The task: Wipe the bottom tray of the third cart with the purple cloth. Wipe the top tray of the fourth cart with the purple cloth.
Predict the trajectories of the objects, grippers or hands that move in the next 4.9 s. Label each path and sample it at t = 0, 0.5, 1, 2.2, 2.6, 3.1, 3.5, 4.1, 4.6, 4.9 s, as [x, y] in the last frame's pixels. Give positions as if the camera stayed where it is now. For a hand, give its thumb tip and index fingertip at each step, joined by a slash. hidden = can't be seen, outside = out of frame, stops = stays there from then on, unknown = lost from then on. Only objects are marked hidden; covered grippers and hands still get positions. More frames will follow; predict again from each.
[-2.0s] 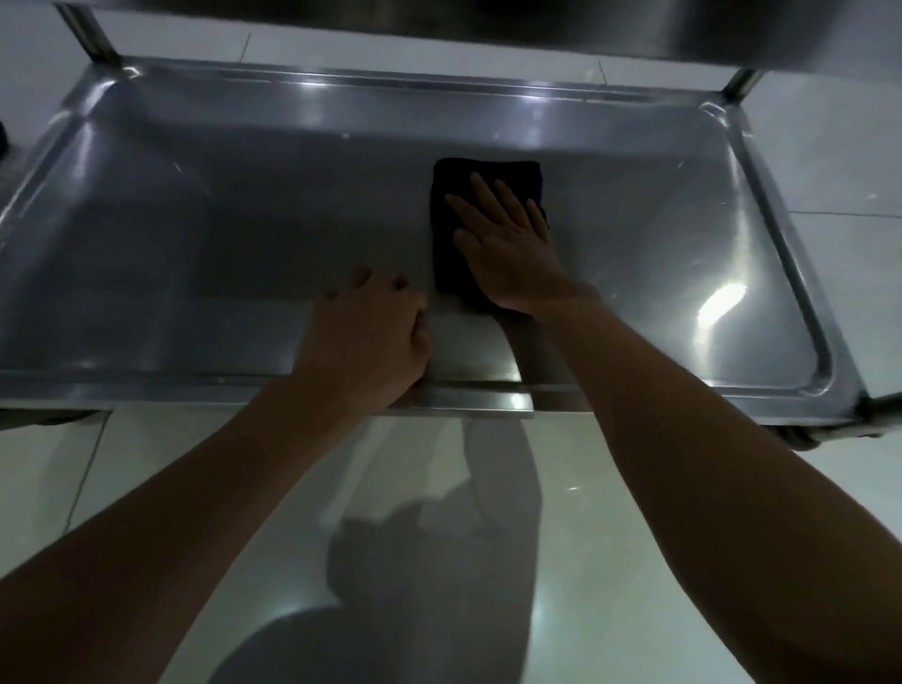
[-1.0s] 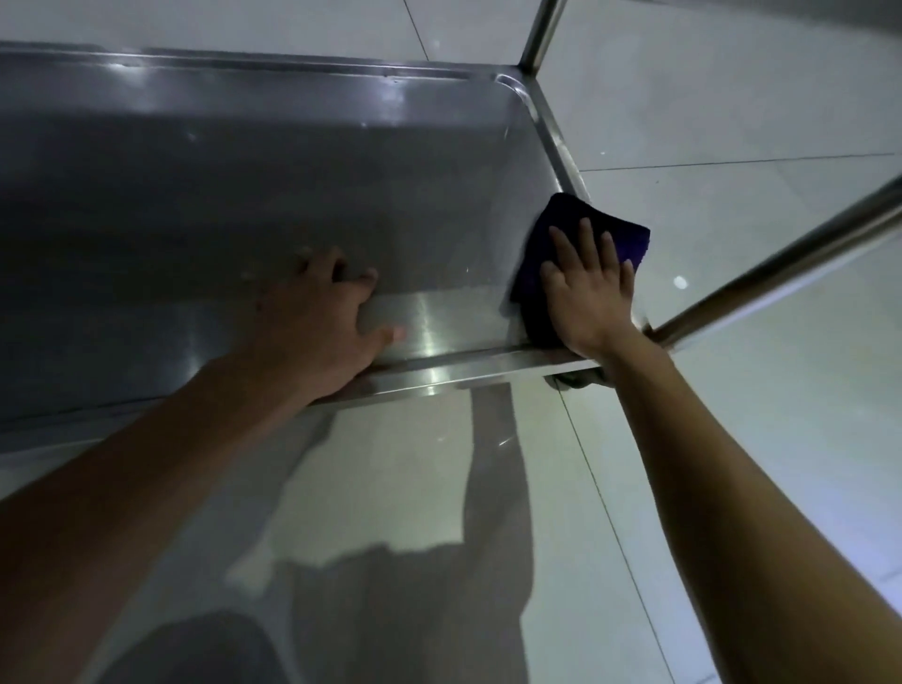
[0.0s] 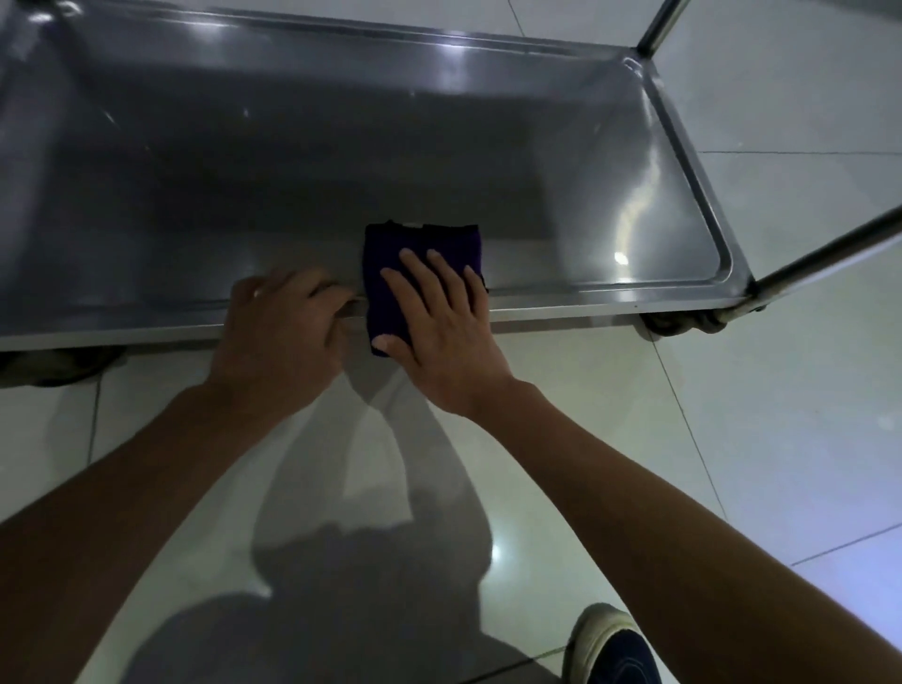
purple cloth: [423, 282] [354, 302] outside hidden hidden hidden hidden hidden hidden hidden
left hand: [336, 322]/[342, 299] [248, 391]/[260, 349] outside unknown
right hand: [383, 331]/[399, 272] [348, 347]/[337, 304] outside unknown

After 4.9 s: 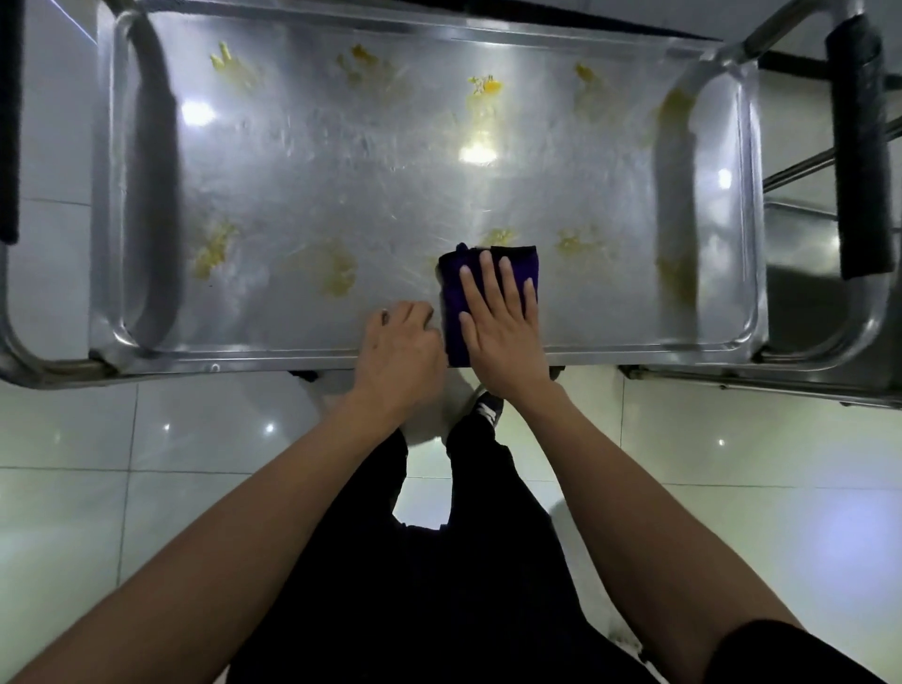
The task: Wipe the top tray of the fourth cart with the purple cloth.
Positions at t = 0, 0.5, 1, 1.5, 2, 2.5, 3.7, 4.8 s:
purple cloth: [489, 303] [642, 293] [724, 292] [619, 267] [433, 245] [545, 237] [608, 194] [656, 143]
left hand: [438, 343]/[431, 343] [586, 324]/[571, 320] [616, 330]/[595, 323] [515, 319]/[510, 309] [384, 298]/[384, 296] [491, 263]/[484, 256] [482, 224]/[477, 218] [582, 185]/[578, 177]
right hand: [470, 314]/[475, 268] [623, 298]/[632, 257] [700, 292]/[717, 253] [597, 285]/[601, 234] [415, 264]/[406, 221] [528, 251]/[526, 206] [584, 203]/[595, 158] [637, 151]/[646, 107]

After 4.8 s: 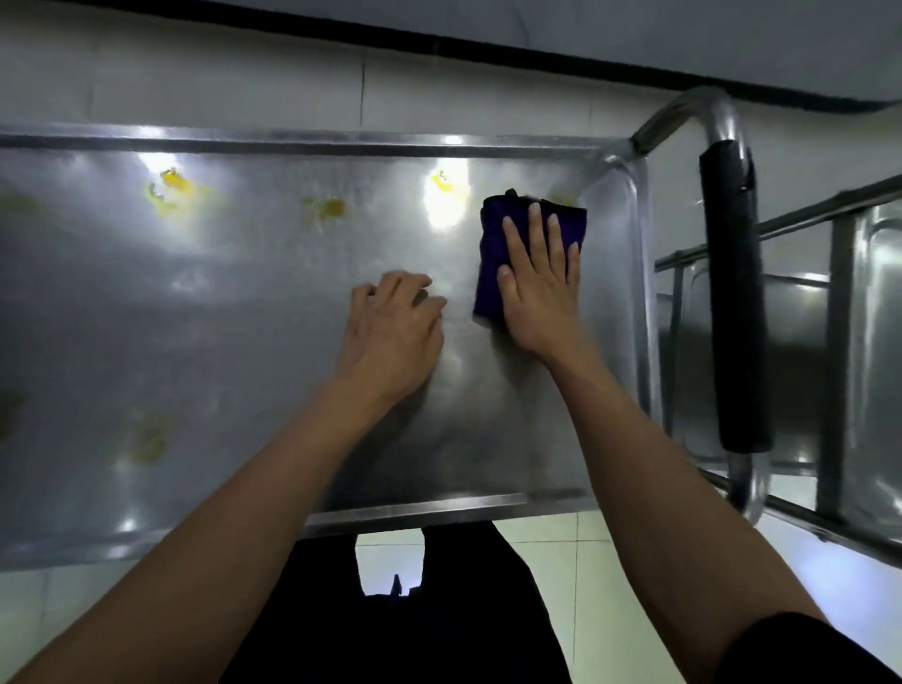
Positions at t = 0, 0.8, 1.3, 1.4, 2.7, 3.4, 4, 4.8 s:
purple cloth: [528, 260] [580, 239] [340, 198] [295, 194] [604, 198] [593, 357] [588, 469] [433, 464]
left hand: [433, 320]/[434, 306] [422, 315]/[420, 300] [310, 334]/[313, 303] [308, 337]/[311, 301] [509, 327]/[493, 273] [510, 387]/[510, 358] [504, 453]/[493, 402] [318, 535]/[314, 505]
right hand: [507, 270]/[515, 220] [552, 242]/[565, 200] [312, 213]/[305, 165] [274, 211]/[259, 166] [584, 200]/[594, 158] [568, 360]/[588, 317] [559, 478]/[570, 429] [402, 480]/[412, 429]

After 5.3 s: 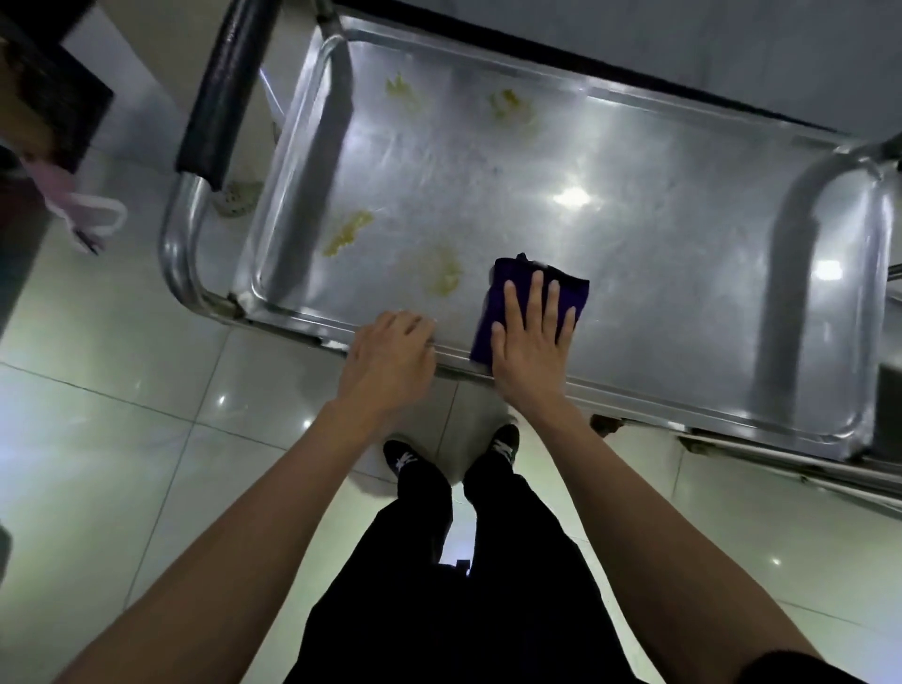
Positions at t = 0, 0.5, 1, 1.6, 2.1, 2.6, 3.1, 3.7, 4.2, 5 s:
purple cloth: [530, 316] [439, 289] [311, 256] [379, 267] [605, 283] [568, 260] [380, 199] [369, 164] [591, 189] [474, 126]
left hand: [427, 347]/[429, 322] [321, 330]/[324, 315] [284, 375]/[294, 336] [296, 343]/[299, 330] [505, 289]/[503, 283] [453, 279]/[452, 270] [339, 304]/[342, 272] [327, 276]/[320, 263] [501, 212]/[494, 210] [363, 201]/[362, 181]
right hand: [503, 324]/[518, 285] [421, 309]/[421, 261] [292, 276]/[284, 230] [365, 287]/[358, 242] [587, 301]/[594, 254] [544, 275]/[550, 231] [361, 221]/[356, 178] [353, 188]/[345, 142] [570, 205]/[578, 161] [452, 142]/[453, 102]

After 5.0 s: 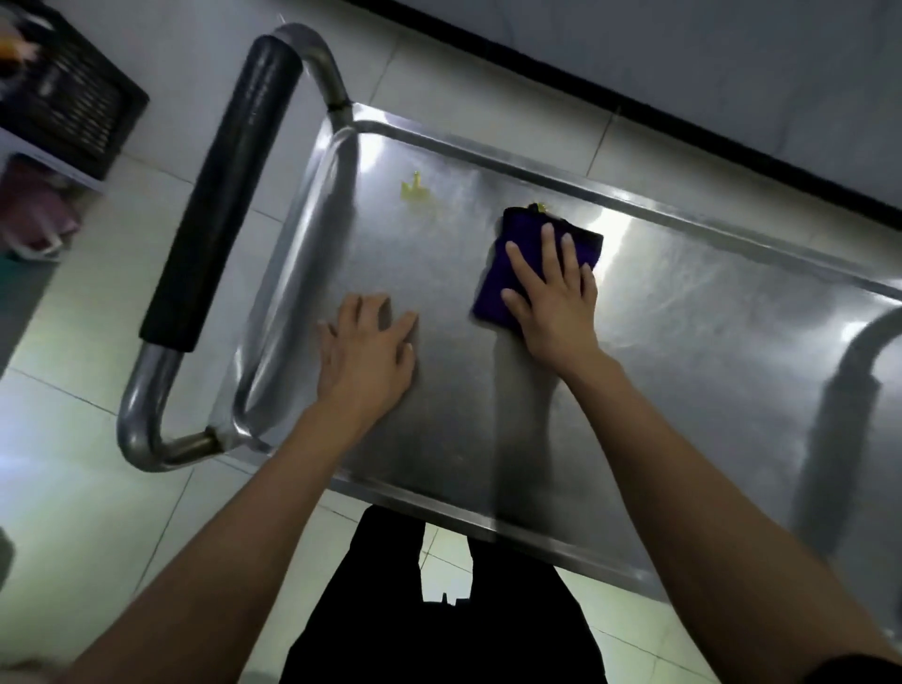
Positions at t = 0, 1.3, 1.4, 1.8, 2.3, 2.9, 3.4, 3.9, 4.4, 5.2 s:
purple cloth: [538, 274] [591, 220] [643, 237] [693, 261] [509, 188] [348, 131] [509, 184] [608, 234] [763, 311] [876, 356]
left hand: [404, 348]/[404, 317] [505, 282]/[499, 242] [535, 290]/[531, 249] [554, 301]/[543, 258] [402, 287]/[392, 240] [395, 284]/[389, 231] [416, 287]/[425, 246] [520, 332]/[528, 298] [655, 362]/[663, 331] [748, 363]/[758, 322]
right hand: [511, 290]/[518, 242] [564, 232]/[577, 189] [618, 247]/[633, 206] [662, 267]/[682, 227] [482, 200]/[490, 156] [327, 150]/[322, 108] [488, 195]/[496, 152] [587, 241]/[599, 199] [739, 309]/[769, 282] [818, 357]/[859, 322]

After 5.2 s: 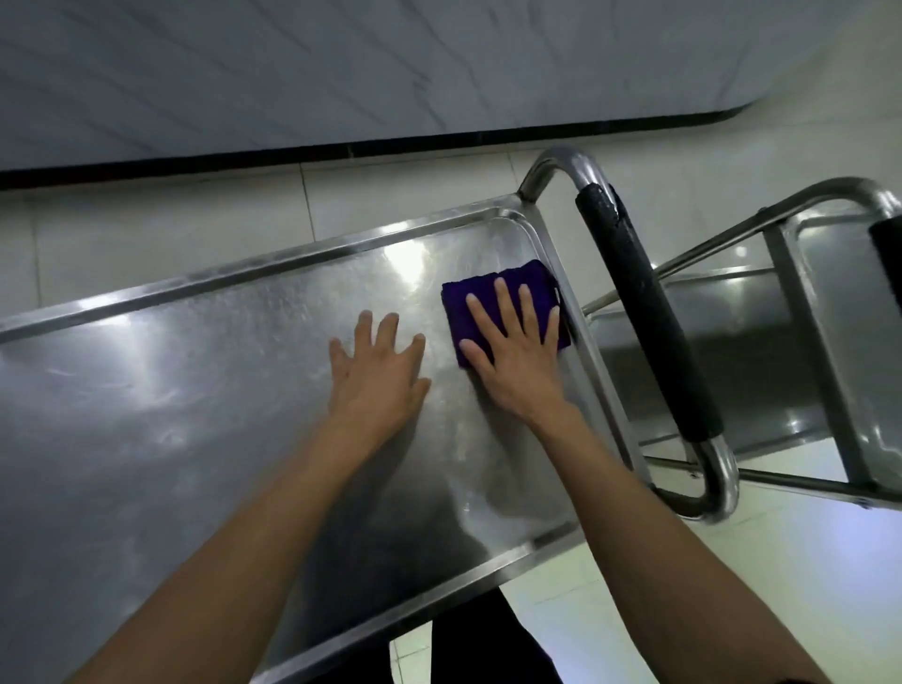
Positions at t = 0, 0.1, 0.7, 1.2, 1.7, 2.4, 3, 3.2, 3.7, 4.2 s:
purple cloth: [505, 313] [509, 294] [494, 227] [541, 375] [587, 511] [480, 325] [420, 261] [454, 343] [511, 541] [455, 448]
left hand: [427, 378]/[417, 336] [433, 380]/[416, 335] [454, 411]/[436, 360] [457, 414]/[441, 363] [466, 426]/[453, 377] [415, 403]/[388, 362] [405, 391]/[378, 352] [400, 396]/[377, 348] [400, 435]/[375, 380] [358, 438]/[319, 384]
right hand: [469, 340]/[480, 292] [472, 317]/[482, 272] [459, 248]/[466, 202] [512, 396]/[516, 350] [559, 538]/[564, 488] [452, 346]/[451, 300] [394, 285]/[391, 240] [427, 370]/[425, 323] [484, 575]/[489, 520] [421, 472]/[429, 418]

